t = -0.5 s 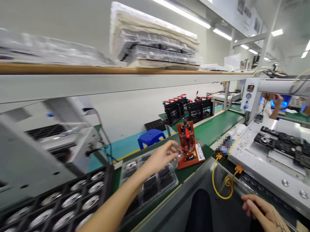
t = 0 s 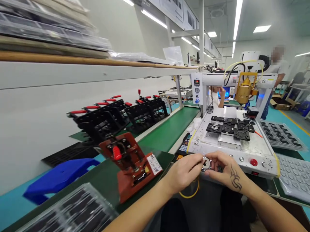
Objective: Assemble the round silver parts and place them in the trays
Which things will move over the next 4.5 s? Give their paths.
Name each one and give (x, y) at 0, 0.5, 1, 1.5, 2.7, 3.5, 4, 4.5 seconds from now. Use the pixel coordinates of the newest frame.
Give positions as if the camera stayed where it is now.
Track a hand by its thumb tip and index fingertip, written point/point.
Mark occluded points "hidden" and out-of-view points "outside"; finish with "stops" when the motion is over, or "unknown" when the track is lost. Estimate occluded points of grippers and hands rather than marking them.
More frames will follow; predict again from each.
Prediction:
round silver part: (206, 164) (237, 144) (237, 132) (213, 126) (222, 116) stops
round silver part: (215, 127) (215, 127) (214, 121) (198, 127) (227, 191) (230, 191) (222, 181) (222, 177)
clear film strip holding discs: hidden hidden hidden hidden (222, 176) (224, 176) (225, 172) (231, 174)
left hand: (200, 165)/(206, 164) (212, 130)/(215, 122) (215, 125)/(215, 121) (199, 132)/(200, 125) (225, 198)/(229, 190) (229, 197)/(233, 189) (222, 186)/(225, 179) (222, 182)/(225, 176)
right hand: (204, 172)/(204, 160) (234, 150)/(236, 143) (235, 136)/(237, 131) (213, 129)/(215, 128) (249, 187)/(244, 185) (244, 196)/(237, 194) (240, 183)/(236, 182) (249, 179)/(245, 180)

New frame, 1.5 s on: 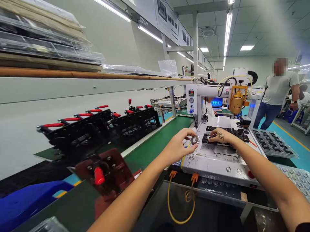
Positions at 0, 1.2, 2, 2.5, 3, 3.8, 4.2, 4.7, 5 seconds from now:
round silver part: (209, 137) (218, 128) (218, 128) (218, 128) (218, 128) hidden hidden hidden hidden
round silver part: (194, 140) (227, 211) (230, 210) (221, 198) (221, 194) (213, 207) (212, 210) (212, 213) (213, 213)
small grey-white disc: hidden hidden hidden hidden (249, 198) (226, 206) (222, 211) (214, 214) (213, 213)
clear film strip holding discs: hidden (221, 193) (222, 193) (224, 187) (230, 190) (216, 188) stops
left hand: (195, 145)/(196, 138) (225, 220)/(229, 209) (229, 218)/(233, 207) (221, 205)/(224, 196) (220, 200)/(224, 192) (210, 205)/(213, 199) (209, 208)/(213, 199) (211, 211)/(215, 201) (212, 212)/(216, 203)
right hand: (209, 141)/(211, 139) (249, 204)/(244, 202) (245, 214)/(238, 212) (239, 199)/(235, 199) (249, 195)/(245, 195) (226, 201)/(230, 210) (222, 204)/(228, 216) (215, 208)/(221, 217) (215, 208)/(221, 217)

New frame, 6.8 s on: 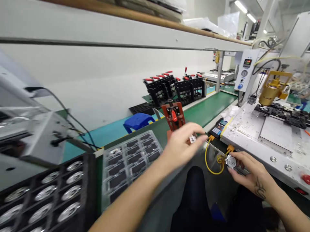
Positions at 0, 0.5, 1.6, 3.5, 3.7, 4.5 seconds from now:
round silver part: hidden (176, 139) (119, 141) hidden hidden hidden
round silver part: (231, 161) (211, 142) (180, 139) hidden hidden hidden
round silver part: (115, 152) hidden hidden (107, 152) (142, 138) (275, 148)
small grey-white disc: (232, 161) (211, 142) (180, 139) hidden hidden hidden
red-handled press lever: (174, 116) (165, 87) (173, 115) stops
left hand: (206, 135)/(206, 136) (162, 68)/(168, 78) (134, 145)/(132, 139) (116, 145)/(114, 144) (143, 140)/(141, 141) (250, 131)/(257, 125)
right hand: (231, 167)/(228, 156) (212, 148)/(210, 140) (178, 143)/(177, 137) unknown

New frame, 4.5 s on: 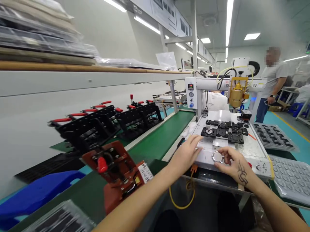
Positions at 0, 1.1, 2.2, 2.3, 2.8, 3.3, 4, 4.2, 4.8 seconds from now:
round silver part: (209, 131) (192, 133) (221, 193) (221, 198) (224, 194) (223, 190) (219, 184) (219, 185) (208, 192)
round silver part: (218, 157) (209, 131) (213, 120) (213, 120) (213, 120) (213, 120) (213, 120) (213, 120) hidden
small grey-white disc: hidden hidden hidden hidden hidden hidden hidden (237, 183) (219, 190)
clear film strip holding discs: hidden hidden (220, 177) (219, 180) (218, 180) (220, 181) (222, 180) (224, 178) (213, 176)
left hand: (201, 147)/(205, 139) (196, 139)/(196, 131) (221, 200)/(224, 191) (219, 204)/(223, 194) (224, 201)/(228, 190) (223, 196)/(225, 186) (219, 189)/(221, 182) (219, 190)/(221, 182) (208, 191)/(208, 184)
right hand: (215, 164)/(216, 154) (207, 132)/(211, 130) (252, 182)/(252, 183) (242, 188)/(238, 187) (230, 187)/(226, 182) (235, 204)/(229, 203) (237, 183)/(237, 185) (238, 181)/(236, 181) (219, 185)/(222, 192)

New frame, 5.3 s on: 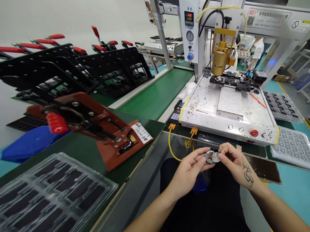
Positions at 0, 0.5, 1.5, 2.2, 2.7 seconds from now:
round silver part: (210, 157) (210, 159) (208, 152) (193, 158) (184, 141)
small grey-white disc: (216, 157) (211, 159) (208, 152) (193, 158) (184, 141)
red-handled press lever: (57, 123) (57, 123) (57, 123) (57, 123) (72, 125)
left hand: (208, 157)/(211, 150) (210, 160)/(213, 151) (204, 155)/(201, 145) (194, 159)/(194, 160) (66, 116)/(50, 144)
right hand: (218, 154)/(221, 160) (214, 156)/(218, 162) (209, 152)/(210, 154) (196, 165)/(189, 153) (182, 148)/(180, 138)

